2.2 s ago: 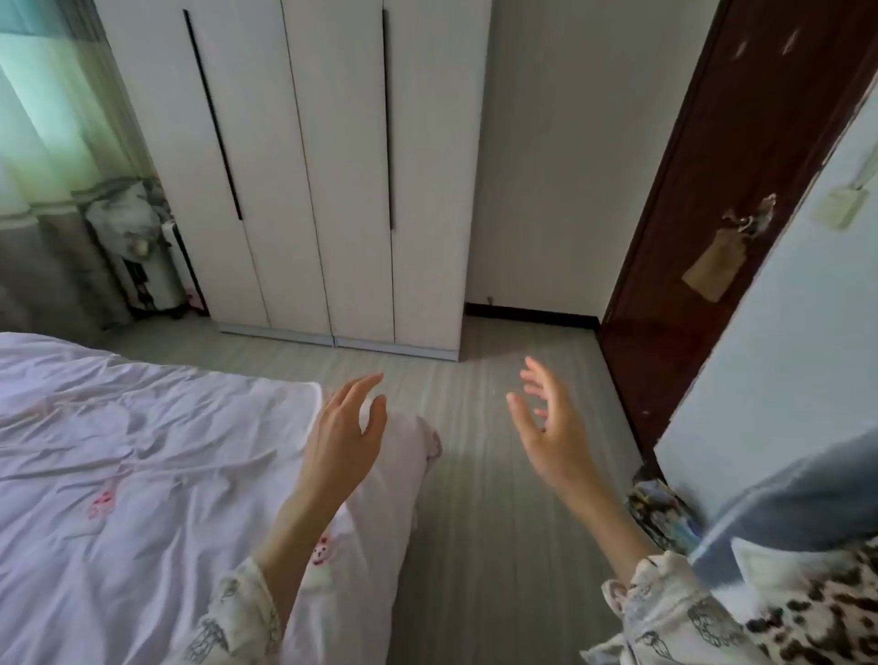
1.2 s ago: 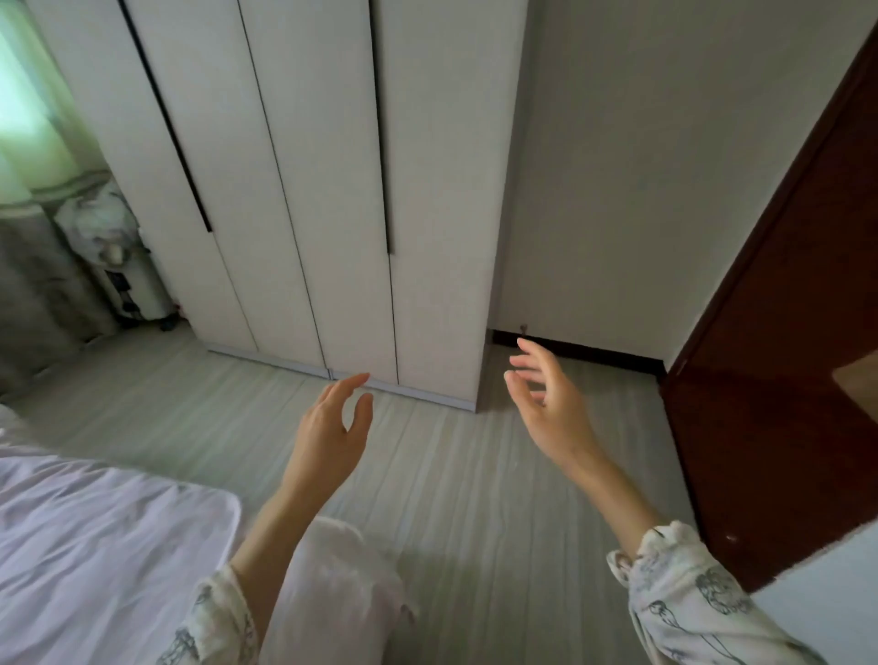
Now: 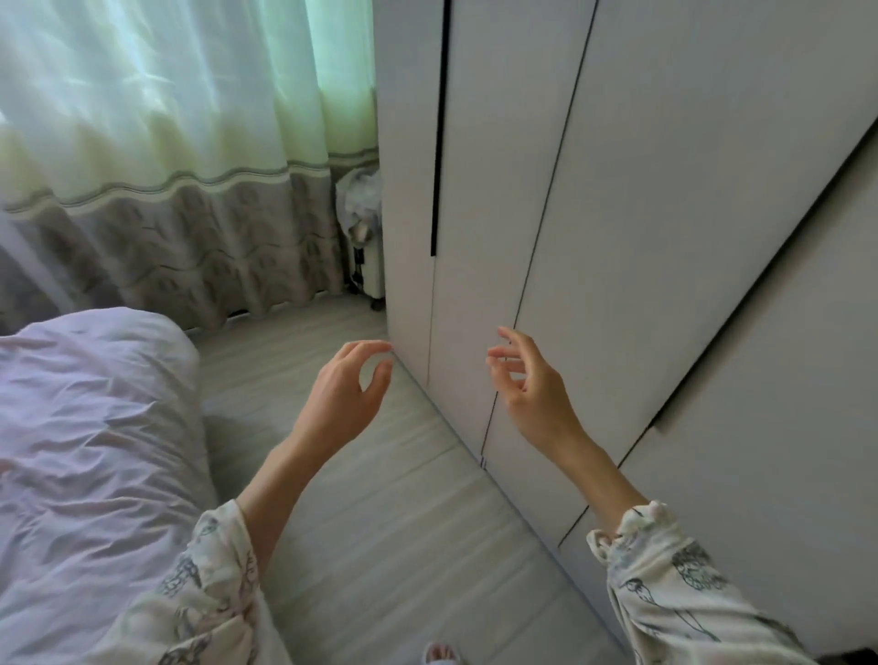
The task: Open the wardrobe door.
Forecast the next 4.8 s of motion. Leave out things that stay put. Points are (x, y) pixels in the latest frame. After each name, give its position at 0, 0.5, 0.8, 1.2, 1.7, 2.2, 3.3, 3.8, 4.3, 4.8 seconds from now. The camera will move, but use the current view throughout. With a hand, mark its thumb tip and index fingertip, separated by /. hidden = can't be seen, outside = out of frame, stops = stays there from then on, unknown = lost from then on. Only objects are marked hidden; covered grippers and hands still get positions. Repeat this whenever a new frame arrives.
wardrobe door with long black handle: (409, 178) (409, 178) (409, 178) (409, 178) (431, 92) (426, 83) (345, 87) (310, 61) (289, 34) (326, 16)
left hand: (387, 363)/(390, 347) (361, 248)/(364, 244) (344, 208)/(349, 206) (375, 151)/(382, 146) (437, 93)/(443, 81) (423, 103)/(432, 82) (300, 94)/(313, 80) (252, 74)/(264, 68) (247, 66)/(253, 61) (369, 90)/(380, 85)
right hand: (489, 357)/(491, 326) (431, 230)/(431, 215) (409, 187)/(414, 176) (428, 129)/(436, 116) (460, 101)/(463, 63) (458, 101)/(462, 63) (318, 105)/(322, 91) (266, 97)/(276, 87) (279, 81)/(284, 79) (400, 76)/(418, 64)

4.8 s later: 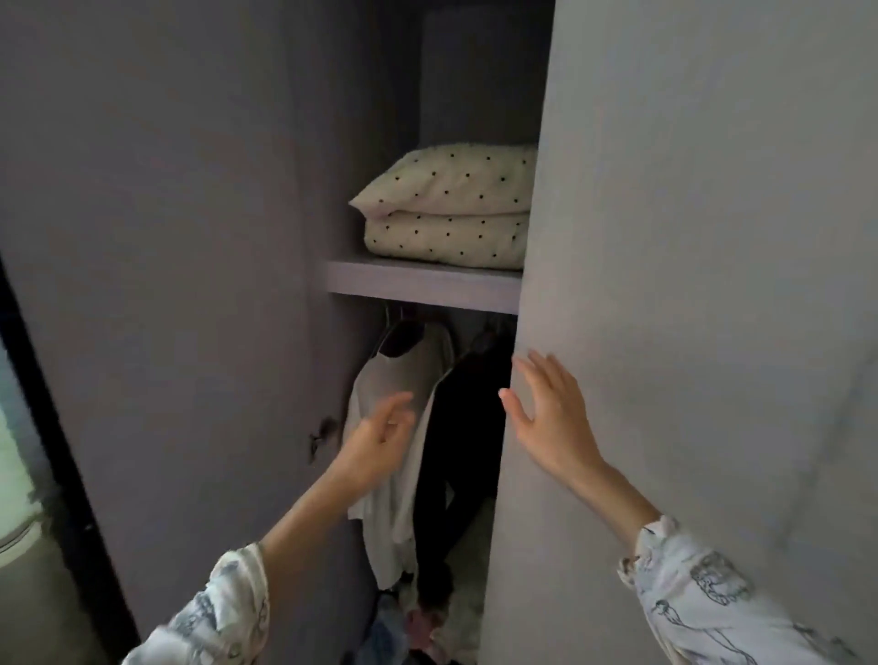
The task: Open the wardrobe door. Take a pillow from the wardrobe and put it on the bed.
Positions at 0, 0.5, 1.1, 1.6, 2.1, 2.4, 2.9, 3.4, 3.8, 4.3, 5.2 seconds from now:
plain pale wardrobe door without handle: (693, 322) (688, 283) (666, 320) (686, 371) outside outside outside (807, 153) stops
cream pillow with black polka dots: (480, 181) (480, 181) (480, 181) (480, 181) (480, 181) (480, 181) (480, 181) (480, 181) (480, 181) (480, 181) (540, 171)
left hand: (405, 417)/(410, 395) (532, 330)/(527, 292) (518, 348)/(519, 317) (521, 440)/(568, 366) (766, 637)/(870, 528) outside outside (764, 466)/(823, 451) (514, 289)/(532, 283) (530, 202)/(546, 171) (543, 189)/(543, 144)
right hand: (503, 390)/(512, 358) (601, 372)/(595, 321) (561, 409)/(602, 351) (585, 505)/(616, 437) outside/(820, 613) outside outside outside/(846, 504) (597, 296)/(593, 283) (590, 196)/(601, 166) (575, 185)/(584, 165)

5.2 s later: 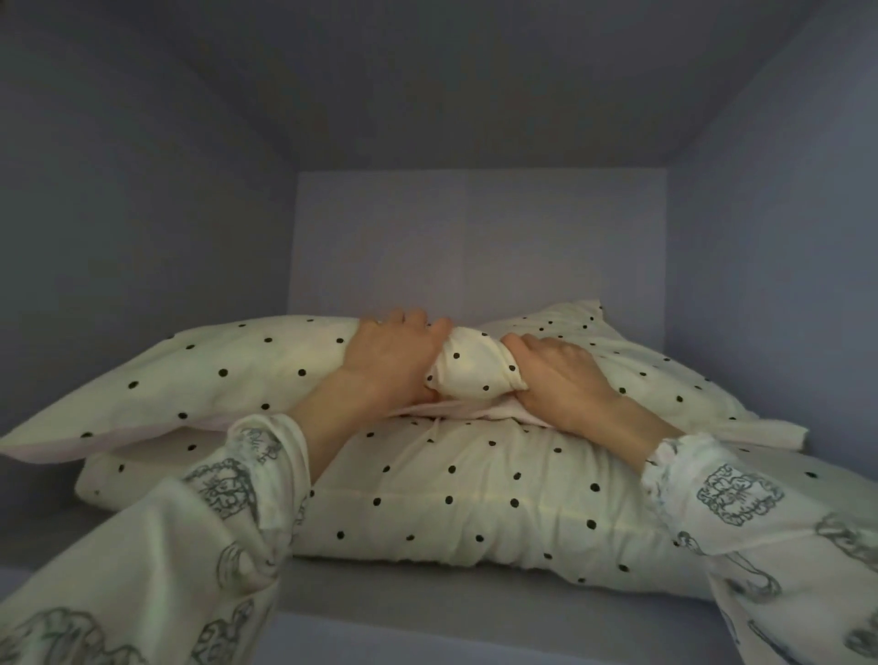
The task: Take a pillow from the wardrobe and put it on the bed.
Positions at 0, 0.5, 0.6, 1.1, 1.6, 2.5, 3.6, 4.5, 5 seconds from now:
cream pillow with black polka dots: (439, 363) (447, 299) (431, 289) (154, 578) outside (415, 647) outside outside outside
left hand: (447, 389)/(444, 321) (389, 316)/(407, 265) (382, 303)/(402, 251) (180, 578)/(277, 483) outside (417, 655)/(411, 510) (335, 618)/(235, 510) outside/(218, 562) outside
right hand: (500, 384)/(510, 353) (540, 318)/(513, 277) (545, 312)/(519, 263) (578, 576)/(538, 493) outside outside/(791, 649) (663, 662)/(708, 515) (645, 586)/(782, 564) outside/(775, 655)

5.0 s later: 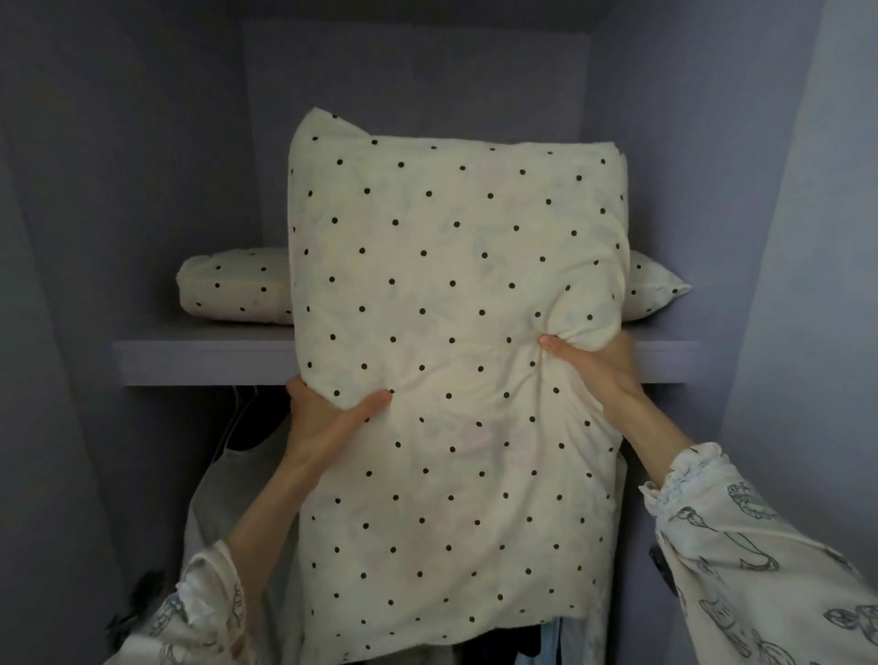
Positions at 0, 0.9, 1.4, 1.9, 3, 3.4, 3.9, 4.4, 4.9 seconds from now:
cream pillow with black polka dots: (456, 384) outside outside hidden hidden hidden hidden hidden hidden
left hand: (389, 394)/(314, 368) outside outside unknown
right hand: (536, 334)/(586, 329) outside unknown

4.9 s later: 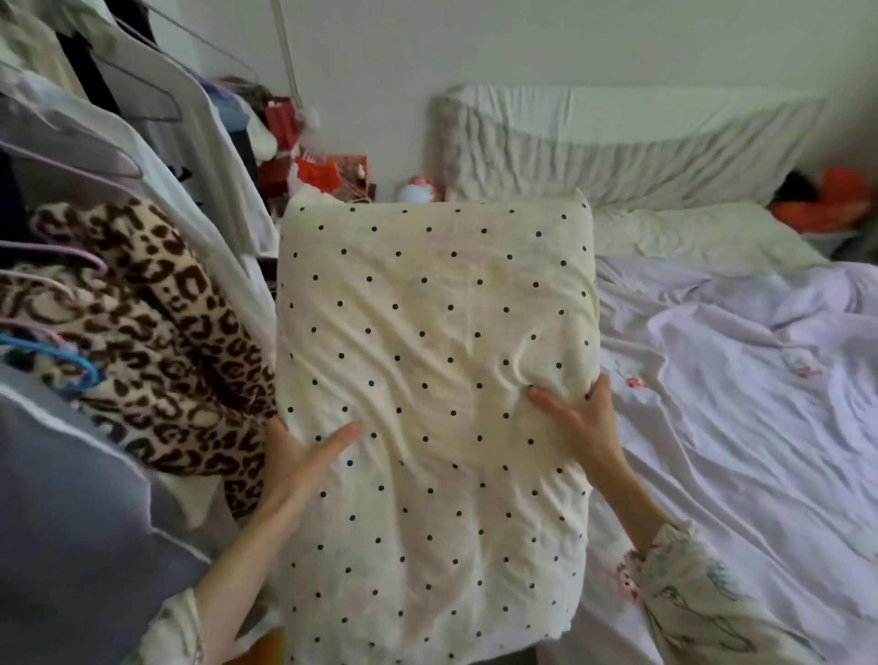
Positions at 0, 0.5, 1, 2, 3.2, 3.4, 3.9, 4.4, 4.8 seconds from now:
cream pillow with black polka dots: (436, 422) (443, 301) (443, 217) (491, 168) (541, 229) (541, 229) (546, 210) stops
left hand: (361, 425)/(306, 406) (393, 281)/(357, 278) (402, 194)/(376, 195) (473, 134)/(461, 132) (535, 194)/(530, 193) (543, 195)/(538, 198) (544, 176)/(542, 174) (526, 186)/(522, 183) (526, 184)/(528, 176)
right hand: (526, 385)/(571, 367) (505, 258)/(538, 253) (488, 177)/(513, 177) (531, 141)/(549, 153) (554, 222)/(568, 238) (562, 225)/(566, 243) (561, 212)/(566, 218) (537, 211)/(538, 234) (532, 214)/(534, 232)

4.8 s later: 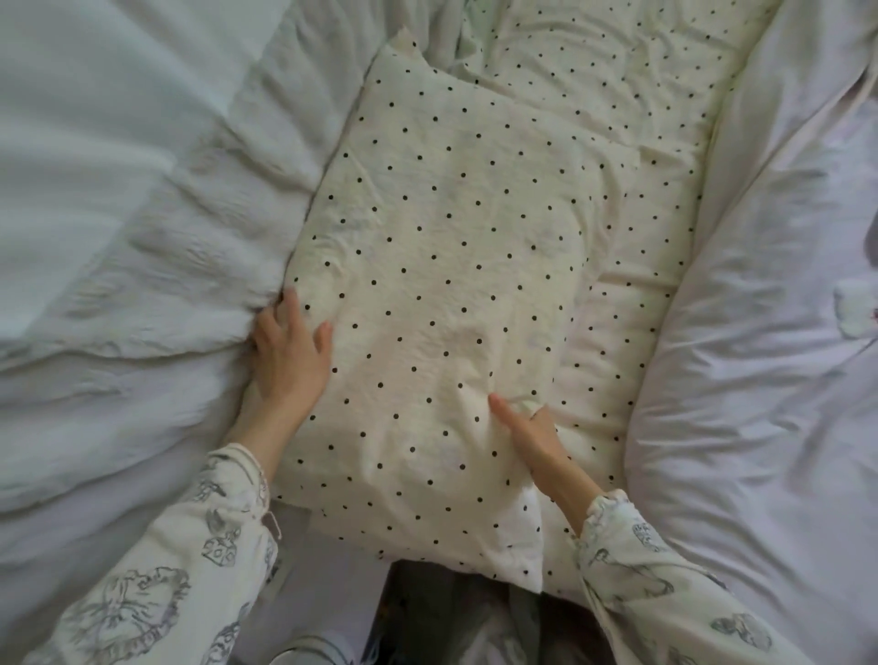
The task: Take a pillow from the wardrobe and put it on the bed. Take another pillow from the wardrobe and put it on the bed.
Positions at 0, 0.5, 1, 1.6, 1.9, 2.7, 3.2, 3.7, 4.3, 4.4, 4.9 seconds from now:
left hand: (329, 324)/(290, 290) (419, 443)/(399, 389) (517, 454)/(495, 400) outside unknown
right hand: (488, 395)/(512, 394) (460, 468)/(465, 407) (680, 488)/(675, 435) unknown

